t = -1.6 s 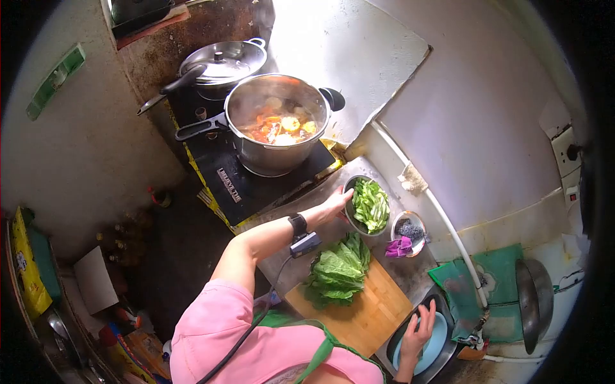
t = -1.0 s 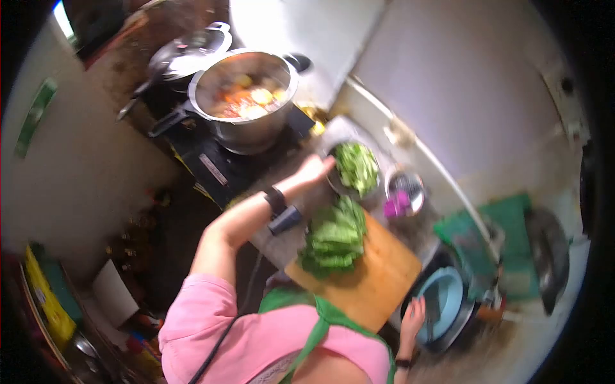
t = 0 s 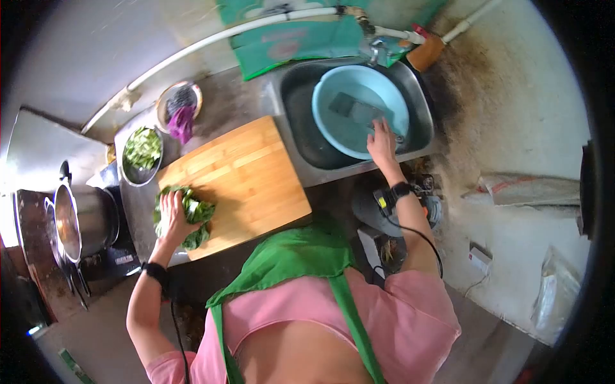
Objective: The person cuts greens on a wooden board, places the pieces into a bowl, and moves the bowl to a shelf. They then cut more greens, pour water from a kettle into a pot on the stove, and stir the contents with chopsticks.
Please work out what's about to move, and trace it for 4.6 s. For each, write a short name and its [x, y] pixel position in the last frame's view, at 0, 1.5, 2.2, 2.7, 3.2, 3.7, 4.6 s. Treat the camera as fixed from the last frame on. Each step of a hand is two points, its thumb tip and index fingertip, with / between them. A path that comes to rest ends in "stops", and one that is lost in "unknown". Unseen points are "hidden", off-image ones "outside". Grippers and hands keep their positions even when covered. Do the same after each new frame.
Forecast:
steel cleaver: [361, 114] [210, 154] [216, 153] [214, 151] [203, 172] [190, 196] [188, 202]
bunch of leafy greens: [184, 216] [213, 197] [199, 208] [207, 204] stops
left hand: [198, 224]/[181, 191] [224, 207]/[208, 182] [213, 216]/[194, 195] [206, 200]/[200, 192] [207, 200]/[197, 195] [212, 199]/[201, 192] [208, 201]/[199, 199]
right hand: [371, 134]/[376, 120] [229, 181]/[219, 159] [217, 211]/[195, 185] [246, 164]/[228, 147] [233, 167]/[222, 161] [221, 178]/[219, 172] [221, 180]/[214, 177]

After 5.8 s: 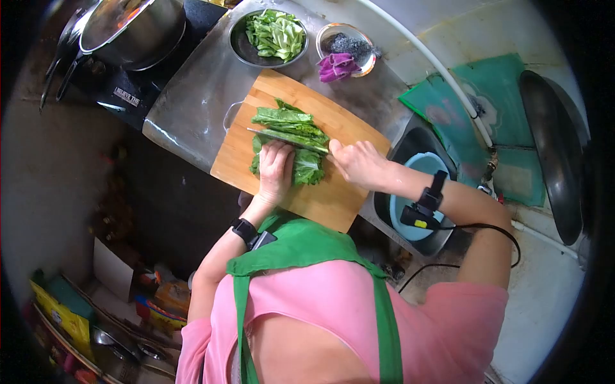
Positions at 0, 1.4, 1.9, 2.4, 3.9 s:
steel cleaver: [298, 142] [293, 147] [297, 164] [295, 158] [373, 154]
left hand: [290, 154]/[291, 147] [284, 165]/[286, 157] [283, 168]/[286, 161] [281, 169]/[284, 161] [290, 185]/[315, 132]
right hand: [337, 161]/[340, 153] [324, 162]/[331, 153] [336, 178]/[341, 172] [326, 170]/[334, 163] [375, 186]/[380, 190]

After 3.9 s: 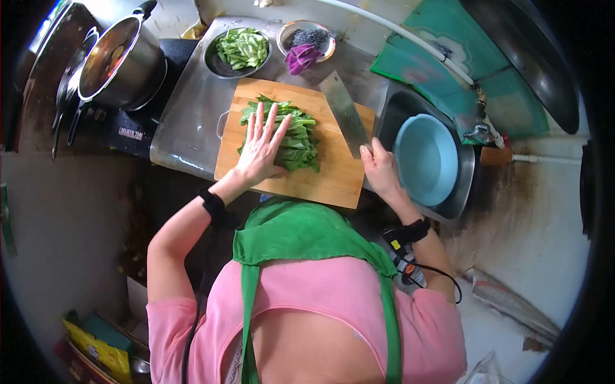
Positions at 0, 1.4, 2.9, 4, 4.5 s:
steel cleaver: [349, 119] [309, 138] [290, 140] [323, 113] [328, 109]
left hand: [285, 171]/[289, 114] [275, 122]/[263, 102] [269, 128]/[269, 120] [282, 141]/[265, 112] [273, 148]/[263, 110]
right hand: [362, 148]/[369, 152] [329, 175]/[337, 177] [301, 167]/[310, 168] [330, 149]/[344, 149] [330, 122]/[332, 120]

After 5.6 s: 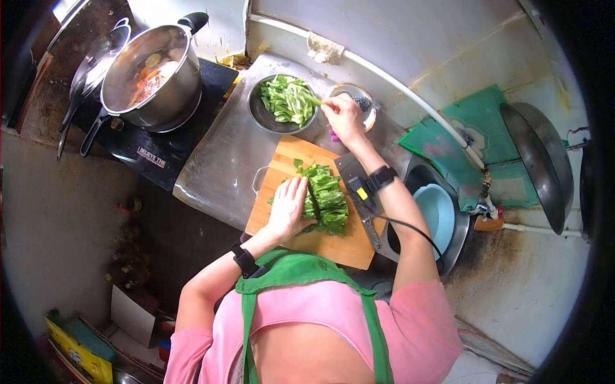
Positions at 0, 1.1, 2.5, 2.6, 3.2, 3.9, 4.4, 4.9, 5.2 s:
bunch of leafy greens: [317, 199] [310, 199] [319, 202] [319, 203] [320, 204] [318, 203] [302, 151] [271, 109] [268, 106]
left hand: [311, 220]/[305, 177] [293, 209]/[296, 185] [270, 116]/[278, 100] [269, 122]/[280, 108] [256, 111]/[267, 95] [260, 116]/[271, 86] [260, 109]/[268, 100] [269, 115]/[267, 96] [274, 124]/[268, 97]
right hand: [323, 107]/[325, 105] [332, 229]/[316, 181] [321, 205]/[321, 185] [322, 204]/[321, 186] [323, 203]/[321, 184] [327, 203]/[323, 184] [303, 157]/[305, 134] [274, 128]/[282, 101] [274, 131]/[279, 99]

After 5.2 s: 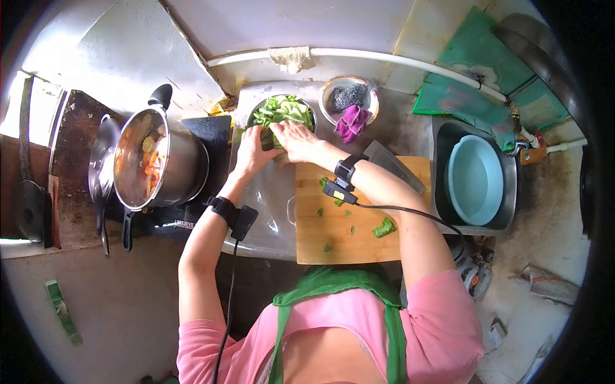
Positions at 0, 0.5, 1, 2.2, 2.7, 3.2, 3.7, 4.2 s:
steel cleaver: [396, 168] [396, 168] [396, 168] [396, 168] [396, 168] [396, 168] [396, 168] [404, 193]
left hand: [281, 154]/[264, 130] [278, 154]/[263, 132] [282, 152]/[263, 130] [277, 147]/[265, 132] [269, 150]/[253, 126] [254, 146]/[250, 137] [294, 163]/[293, 163] [331, 212]/[329, 202]
right hand: [285, 159]/[275, 128] [293, 151]/[273, 126] [293, 154]/[272, 130] [290, 141]/[276, 128] [291, 148]/[276, 127] [284, 145]/[276, 132] [325, 174]/[322, 171] [400, 214]/[402, 202]

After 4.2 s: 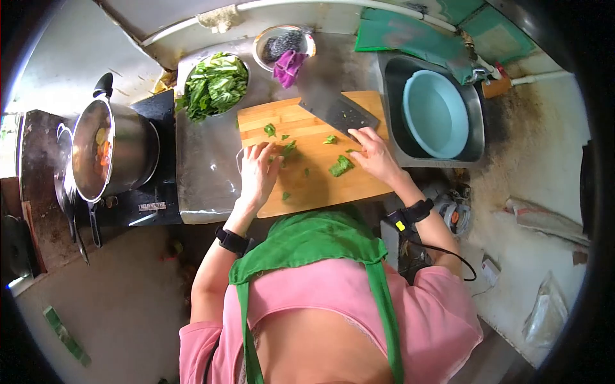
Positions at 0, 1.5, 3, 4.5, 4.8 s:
steel cleaver: [344, 115] [368, 163] [308, 162] [268, 167] [211, 114]
left hand: [279, 157]/[275, 146] [299, 169]/[286, 142] [225, 155]/[233, 152] [260, 136]/[235, 123] [206, 83]/[195, 69]
right hand: [354, 148]/[352, 134] [379, 189]/[380, 172] [348, 162]/[350, 161] [304, 180]/[314, 182] [251, 121]/[258, 124]

